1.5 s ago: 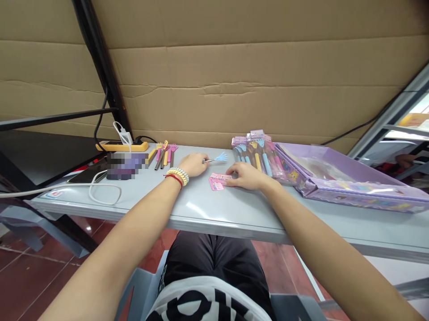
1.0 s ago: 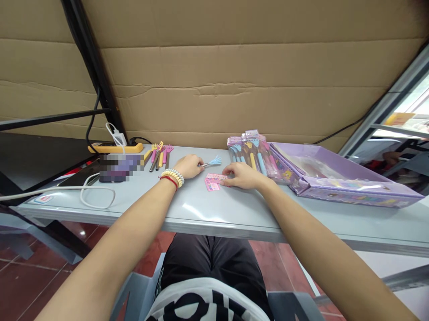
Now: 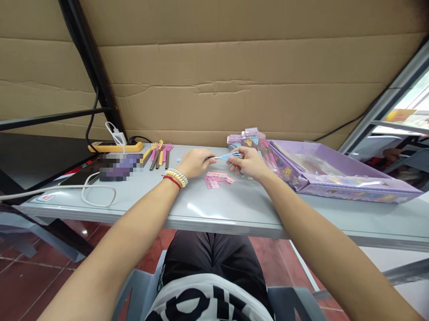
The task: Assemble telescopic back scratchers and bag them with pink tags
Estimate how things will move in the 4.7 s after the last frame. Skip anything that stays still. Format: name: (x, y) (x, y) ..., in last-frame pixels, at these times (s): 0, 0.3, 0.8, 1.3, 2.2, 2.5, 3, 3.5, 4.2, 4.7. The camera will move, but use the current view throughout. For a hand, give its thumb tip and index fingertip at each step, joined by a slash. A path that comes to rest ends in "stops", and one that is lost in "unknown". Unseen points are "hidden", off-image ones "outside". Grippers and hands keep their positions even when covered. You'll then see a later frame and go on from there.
light blue telescopic back scratcher: (210, 158) (216, 144) (245, 133) (219, 141) (228, 132) (230, 139) (213, 150) (215, 152) (216, 151) (213, 155)
left hand: (215, 159)/(216, 160) (201, 144)/(202, 146) (166, 136)/(172, 135) (199, 142)/(201, 144) (174, 133)/(177, 134) (180, 140)/(182, 141) (207, 153)/(205, 155) (208, 155)/(204, 158) (210, 153)/(205, 157) (218, 154)/(212, 158)
right hand: (225, 158)/(229, 157) (250, 140)/(252, 140) (340, 130)/(334, 126) (273, 125)/(271, 130) (313, 123)/(307, 127) (310, 131)/(305, 133) (237, 142)/(243, 150) (242, 140)/(242, 154) (245, 138)/(246, 149) (232, 143)/(232, 157)

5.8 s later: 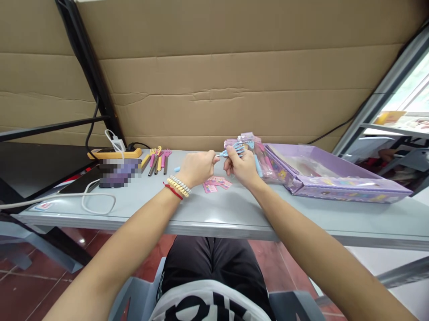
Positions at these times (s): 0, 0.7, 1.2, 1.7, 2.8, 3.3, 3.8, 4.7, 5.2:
light blue telescopic back scratcher: (210, 158) (206, 160) (203, 163) (196, 160) (193, 165) (192, 164) (188, 153) (231, 148) (248, 150)
clear plastic packaging bag: hidden hidden hidden hidden hidden (282, 115) (216, 165) (215, 177) (215, 177)
left hand: (216, 158)/(211, 161) (210, 159)/(205, 165) (208, 162)/(203, 168) (202, 160)/(198, 166) (202, 165)/(198, 168) (202, 162)/(198, 167) (195, 149)/(194, 156) (210, 160)/(206, 165) (211, 166)/(207, 166)
right hand: (225, 145)/(226, 165) (220, 162)/(229, 167) (222, 167)/(230, 171) (241, 151)/(243, 157) (300, 165)/(312, 165) (288, 132)/(299, 123) (214, 169)/(222, 159) (240, 142)/(242, 147) (241, 138)/(242, 151)

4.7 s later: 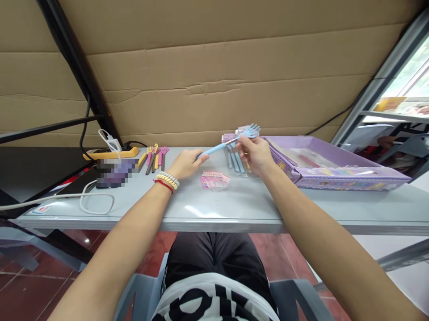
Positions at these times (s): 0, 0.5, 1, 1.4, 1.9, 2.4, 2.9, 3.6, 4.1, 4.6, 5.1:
light blue telescopic back scratcher: (228, 143) (246, 144) (222, 170) (225, 159) (243, 142) (243, 144) (239, 147) (236, 147) (247, 154) (230, 162) (228, 158)
clear plastic packaging bag: (213, 172) (213, 172) (209, 172) (209, 164) (206, 148) (205, 155) (199, 159) (199, 159) (199, 158) (196, 160) (198, 152)
left hand: (208, 156)/(204, 161) (209, 162)/(205, 162) (208, 176)/(203, 172) (208, 173)/(203, 165) (205, 167)/(201, 142) (197, 160)/(194, 146) (206, 168)/(206, 147) (211, 164)/(206, 153) (210, 165)/(204, 152) (208, 169)/(208, 158) (212, 166)/(210, 147)
right hand: (237, 136)/(239, 141) (238, 132)/(239, 145) (219, 185)/(220, 183) (217, 171)/(228, 175) (227, 154)/(232, 153) (229, 155)/(234, 151) (225, 161)/(233, 155) (227, 153)/(236, 157) (236, 153)/(247, 167) (224, 162)/(226, 159) (221, 159)/(224, 161)

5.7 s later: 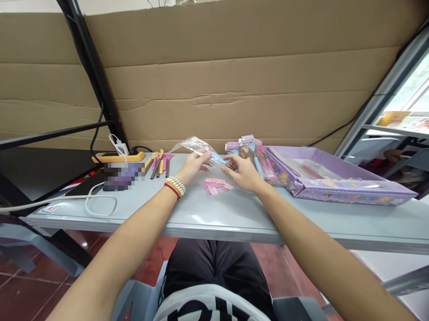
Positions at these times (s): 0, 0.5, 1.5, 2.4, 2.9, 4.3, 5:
light blue telescopic back scratcher: (230, 166) (225, 170) (201, 154) (204, 149) (202, 149) (206, 154) (200, 148)
clear plastic packaging bag: (200, 150) (202, 153) (183, 145) (200, 144) (198, 143) (204, 148) (197, 144)
left hand: (213, 151)/(214, 154) (212, 152)/(213, 154) (200, 149)/(202, 152) (219, 165)/(218, 167) (218, 165)/(218, 168) (219, 161)/(217, 164) (213, 157)/(209, 157)
right hand: (223, 168)/(223, 162) (223, 175)/(220, 154) (223, 179)/(219, 163) (215, 181)/(225, 173) (217, 179)/(223, 172) (217, 184)/(215, 160) (216, 183)/(215, 160)

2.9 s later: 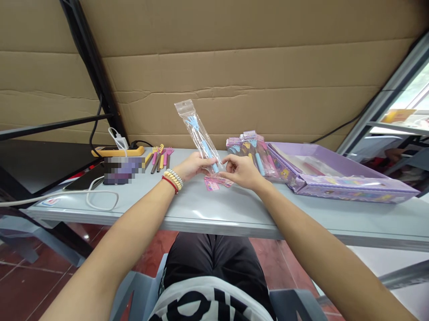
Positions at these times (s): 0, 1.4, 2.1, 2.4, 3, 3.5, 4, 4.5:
light blue telescopic back scratcher: (203, 144) (207, 149) (201, 143) (191, 140) (209, 146) (215, 151) stops
clear plastic packaging bag: (199, 137) (205, 143) (198, 138) (187, 137) (207, 139) (213, 142) (213, 138) (212, 143)
left hand: (220, 160)/(219, 163) (221, 156)/(218, 159) (215, 153)/(210, 152) (206, 148)/(202, 148) (219, 161)/(215, 157) (224, 177)/(224, 161) (220, 175)/(222, 155) (221, 173)/(222, 158)
right hand: (218, 174)/(223, 167) (218, 180)/(216, 156) (217, 178)/(216, 156) (219, 178)/(218, 166) (221, 171)/(223, 172) (220, 171)/(222, 169) (215, 172)/(220, 169) (214, 173)/(224, 173)

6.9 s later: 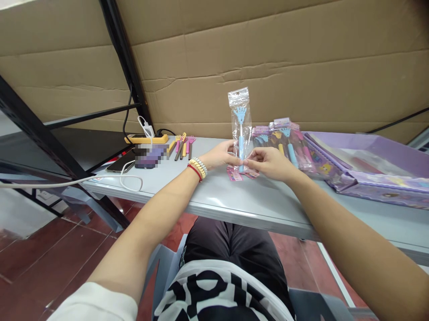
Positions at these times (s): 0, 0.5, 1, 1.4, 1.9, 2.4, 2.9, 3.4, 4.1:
right hand: (240, 163)/(250, 166) (240, 163)/(250, 166) (240, 164)/(251, 167) (240, 164)/(251, 168) (241, 164)/(252, 168) (242, 165)/(252, 168) (241, 166)/(252, 169) (245, 160)/(254, 168) (252, 158)/(254, 167)

